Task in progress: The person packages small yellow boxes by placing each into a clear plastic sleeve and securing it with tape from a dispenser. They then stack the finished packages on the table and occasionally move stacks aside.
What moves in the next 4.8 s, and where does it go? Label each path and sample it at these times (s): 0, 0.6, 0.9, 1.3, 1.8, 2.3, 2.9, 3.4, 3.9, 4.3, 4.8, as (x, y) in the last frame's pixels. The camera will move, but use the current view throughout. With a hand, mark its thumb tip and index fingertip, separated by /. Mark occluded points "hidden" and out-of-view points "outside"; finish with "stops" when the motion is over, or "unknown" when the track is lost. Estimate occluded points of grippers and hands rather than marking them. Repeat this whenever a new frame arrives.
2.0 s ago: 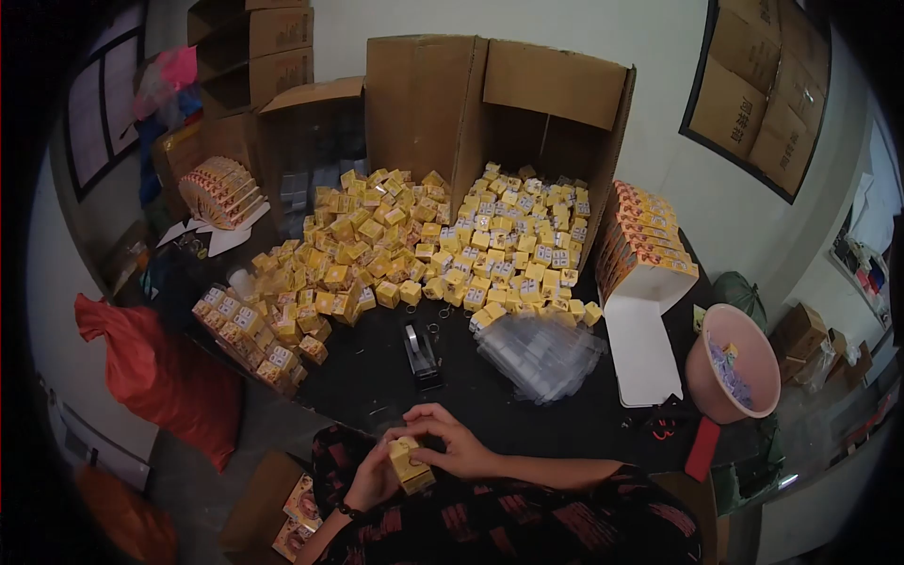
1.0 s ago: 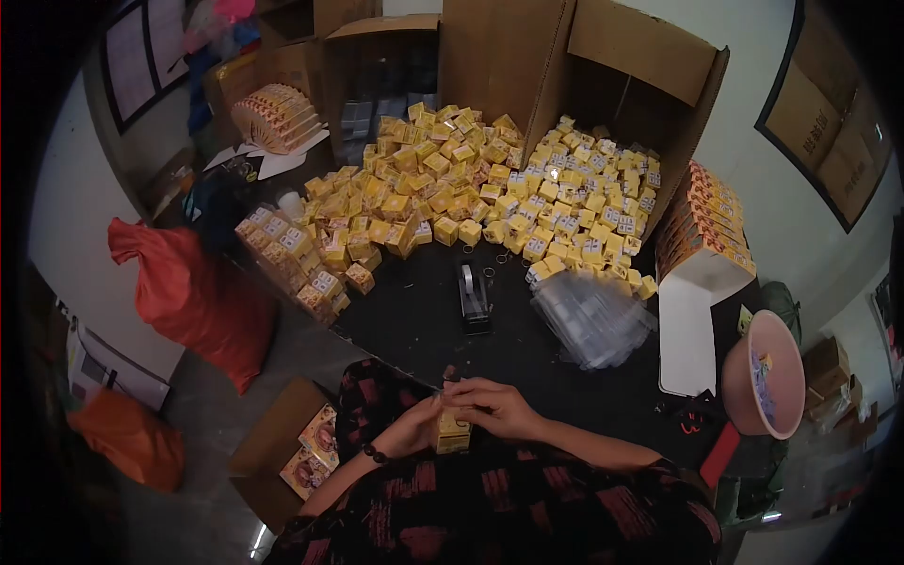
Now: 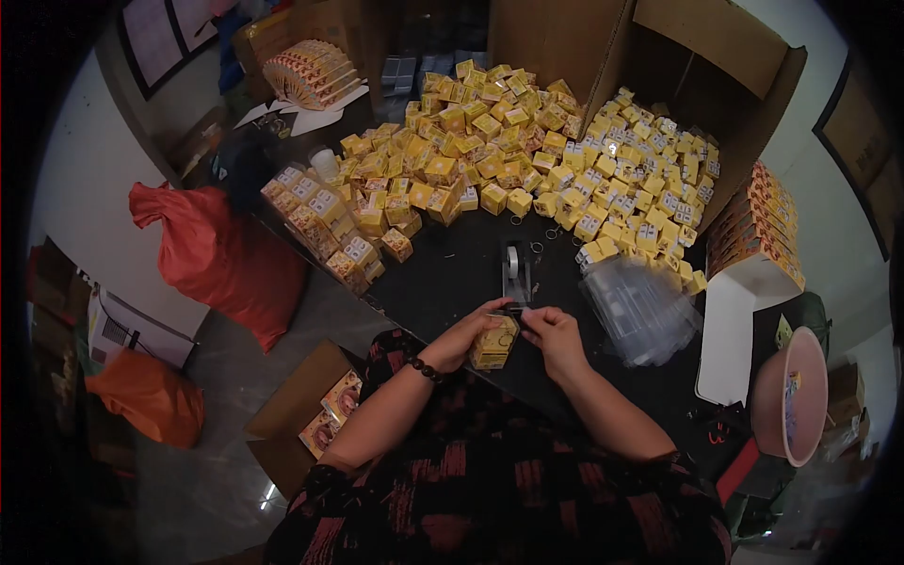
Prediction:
clear sleeve pack of yellow boxes: (493, 342) (492, 342) (456, 347) (414, 336) (434, 335) (460, 336) (488, 336) (484, 322) (485, 327) (345, 252) (340, 257)
left hand: (500, 320)/(511, 302) (506, 351)/(503, 298) (421, 316)/(455, 304) (356, 303)/(415, 283) (381, 288)/(451, 291) (458, 334)/(464, 287) (494, 308)/(509, 302) (470, 290)/(501, 294) (450, 307)/(490, 308) (366, 252)/(350, 222) (366, 253)/(342, 227)
right hand: (528, 309)/(527, 317) (515, 350)/(513, 362) (486, 385)/(474, 376) (490, 473)/(451, 483) (465, 307)/(448, 277) (508, 333)/(497, 304) (525, 298)/(521, 299) (525, 329)/(524, 331) (493, 359)/(503, 365) (638, 274)/(652, 262) (657, 285)/(663, 288)

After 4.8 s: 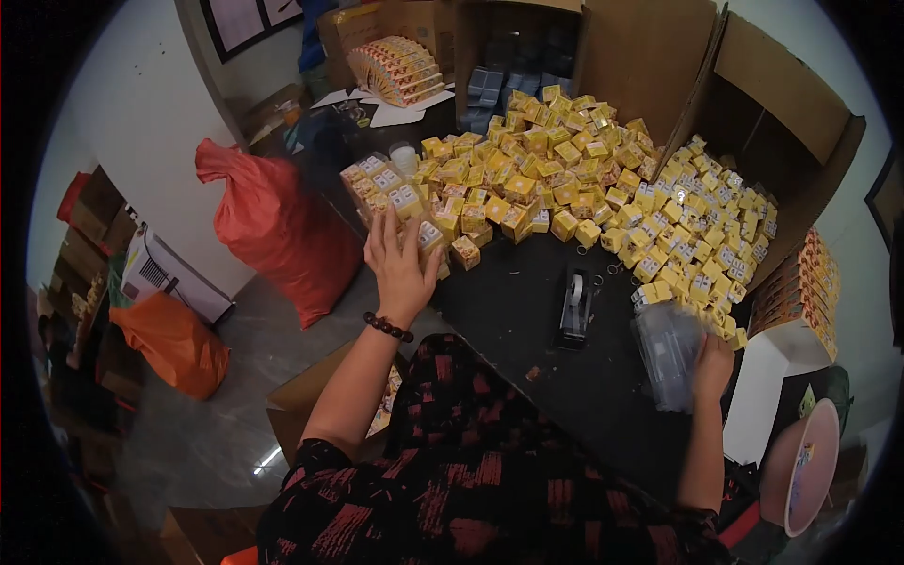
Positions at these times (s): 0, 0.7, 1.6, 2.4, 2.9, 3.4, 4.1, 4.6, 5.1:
clear plastic sleeve: (681, 353) (537, 349) (512, 432) (474, 293) (513, 331) (521, 329) (513, 378) (521, 384) (504, 396)
small yellow box: (465, 253) (465, 253) (465, 253) (498, 357) (567, 318) (523, 331) (503, 378) (507, 385) (484, 372)
left hand: (441, 255)/(423, 224) (529, 348)/(526, 316) (488, 429)/(488, 429) (498, 369)/(466, 301) (492, 363)/(496, 329) (505, 365)/(509, 329) (502, 390)/(510, 354) (511, 392)/(504, 349) (477, 364)/(472, 356)
right hand: (703, 335)/(708, 339) (560, 368)/(557, 361) (480, 282)/(487, 255) (505, 372)/(497, 327) (566, 339)/(575, 296) (549, 346)/(554, 312) (523, 379)/(520, 351) (523, 371)/(519, 365) (622, 254)/(629, 231)

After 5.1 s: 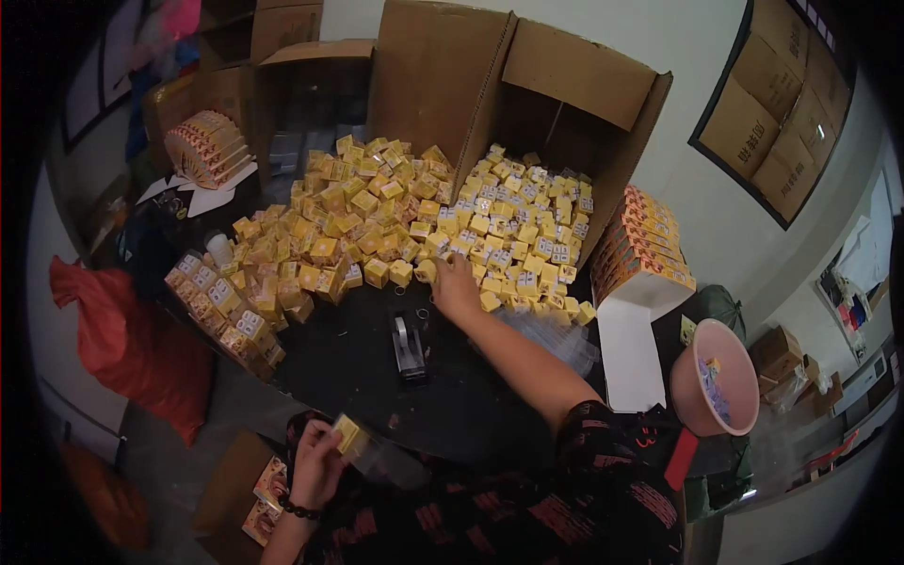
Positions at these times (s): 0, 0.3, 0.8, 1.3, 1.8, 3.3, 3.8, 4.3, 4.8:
clear plastic sleeve: (373, 452) (348, 496) (346, 398) (359, 408) (367, 428) (388, 455) (390, 403) (400, 406) (399, 395)
small yellow box: (349, 436) (326, 510) (346, 411) hidden hidden (392, 469) (389, 417) (397, 421) hidden
small yellow box: hidden (446, 278) (399, 377) (361, 406) (367, 426) (388, 448) (392, 396) (401, 400) (398, 393)
left hand: (335, 433)/(328, 427) (327, 525)/(349, 496) (366, 418)/(329, 372) (366, 416)/(342, 384) (382, 452)/(364, 397) (378, 423)/(391, 411) (390, 385)/(400, 370) (401, 385)/(410, 370) (404, 403)/(399, 367)
right hand: (436, 283)/(436, 259) (446, 285)/(446, 263) (411, 370)/(394, 361) (387, 412)/(384, 407) (381, 425)/(373, 417) (396, 436)/(384, 429) (416, 369)/(414, 370) (429, 384)/(427, 386) (418, 403)/(417, 414)

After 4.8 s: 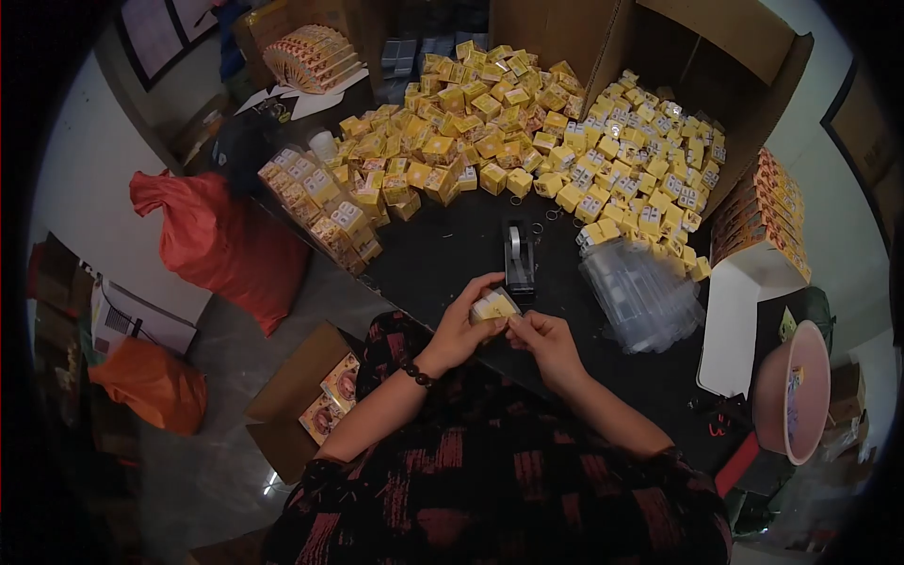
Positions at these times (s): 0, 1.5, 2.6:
small yellow box: (494, 307) (477, 297) hidden
left hand: (498, 319)/(502, 279) (445, 279)/(494, 286) (392, 309)/(385, 313)
right hand: (513, 322)/(509, 333) (500, 339)/(505, 346) (609, 271)/(637, 242)

